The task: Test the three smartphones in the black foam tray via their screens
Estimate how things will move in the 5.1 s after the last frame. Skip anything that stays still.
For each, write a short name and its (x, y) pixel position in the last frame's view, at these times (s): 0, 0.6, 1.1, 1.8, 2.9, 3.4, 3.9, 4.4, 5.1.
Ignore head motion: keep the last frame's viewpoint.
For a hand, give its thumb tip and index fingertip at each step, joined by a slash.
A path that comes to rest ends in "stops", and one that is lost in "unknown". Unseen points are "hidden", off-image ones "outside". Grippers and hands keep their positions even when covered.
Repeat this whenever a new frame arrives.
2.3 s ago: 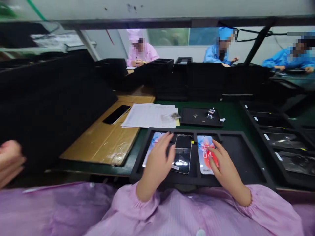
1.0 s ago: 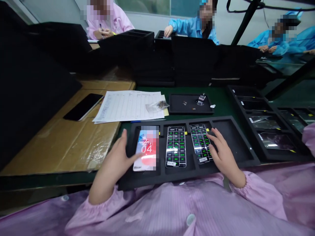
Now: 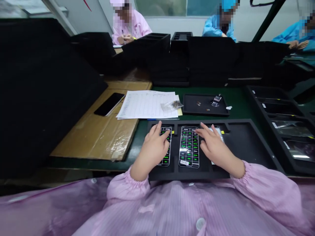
left hand: (164, 139)/(168, 131) (165, 147)/(168, 139) (156, 148)/(163, 141) (163, 152)/(169, 143) (159, 147)/(161, 135) (166, 141)/(166, 130) (169, 147)/(167, 139) (155, 143)/(161, 132) (155, 148)/(161, 138)
right hand: (203, 141)/(194, 133) (207, 147)/(197, 139) (205, 152)/(197, 143) (207, 152)/(199, 144) stops

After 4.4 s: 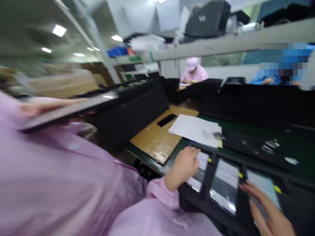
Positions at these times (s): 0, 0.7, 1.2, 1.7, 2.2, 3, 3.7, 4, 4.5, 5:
left hand: (195, 159)/(202, 152) (192, 163)/(199, 158) (193, 173)/(199, 167) (197, 165)/(202, 158) (212, 160)/(217, 155) (223, 176)/(230, 168) (228, 182)/(228, 170) (205, 157)/(204, 148) (200, 160)/(203, 154) (200, 163)/(204, 156)
right hand: (248, 202)/(241, 189) (252, 198)/(241, 185) (252, 198)/(241, 185) (273, 194)/(260, 176) (275, 209)/(260, 188) (280, 213)/(267, 199) (291, 211)/(282, 190) (279, 203)/(273, 184) (264, 197)/(254, 179) (258, 185)/(249, 170)

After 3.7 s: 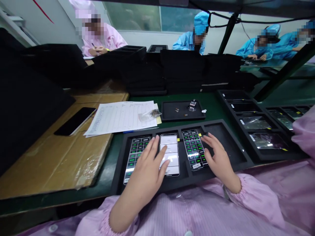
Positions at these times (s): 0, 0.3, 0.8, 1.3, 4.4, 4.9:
smartphone with yellow tab: (136, 157) (136, 157) (136, 157) (136, 157) (135, 163) (138, 168)
left hand: (167, 160)/(167, 147) (139, 151)/(139, 140) (137, 156)/(142, 145) (141, 156)/(145, 146) (139, 140)/(139, 134) (145, 140)/(143, 143)
right hand: (207, 149)/(201, 139) (202, 148)/(197, 137) (194, 150)/(187, 141) (189, 144)/(183, 136) unknown

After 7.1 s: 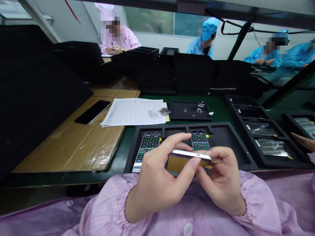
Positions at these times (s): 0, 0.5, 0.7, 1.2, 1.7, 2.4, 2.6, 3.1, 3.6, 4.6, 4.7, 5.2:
smartphone with yellow tab: (188, 164) (188, 169) (185, 178) (184, 188) (184, 175) (178, 148) stops
left hand: (194, 158)/(192, 137) (184, 152)/(188, 136) (177, 148)/(187, 134) (176, 144)/(185, 135) (166, 136)/(173, 126) (137, 133)/(140, 128) (142, 137)/(140, 133) (145, 143)/(139, 136) (138, 151)/(136, 141) (139, 147)/(137, 140) (142, 145)/(139, 136) (146, 144)/(137, 136)
right hand: (195, 167)/(206, 159) (193, 168)/(206, 157) (194, 167)/(205, 154) (194, 162)/(203, 152) (193, 151)/(201, 141) (187, 135)/(193, 123) (195, 145)/(194, 133) (205, 152)/(201, 140) (206, 155)/(203, 143) (211, 164)/(201, 156) (207, 164)/(198, 156) (196, 114)/(192, 114)

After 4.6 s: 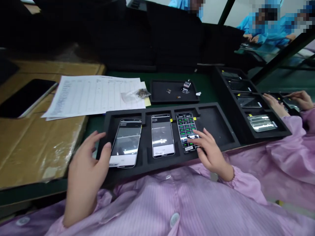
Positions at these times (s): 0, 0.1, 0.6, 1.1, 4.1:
left hand: (108, 143)/(106, 133) (112, 140)/(108, 128) (118, 138)/(106, 128) (117, 137)/(110, 129) unknown
right hand: (198, 149)/(188, 143) (194, 150)/(184, 143) (181, 96)/(177, 96) (174, 98)/(176, 96) unknown

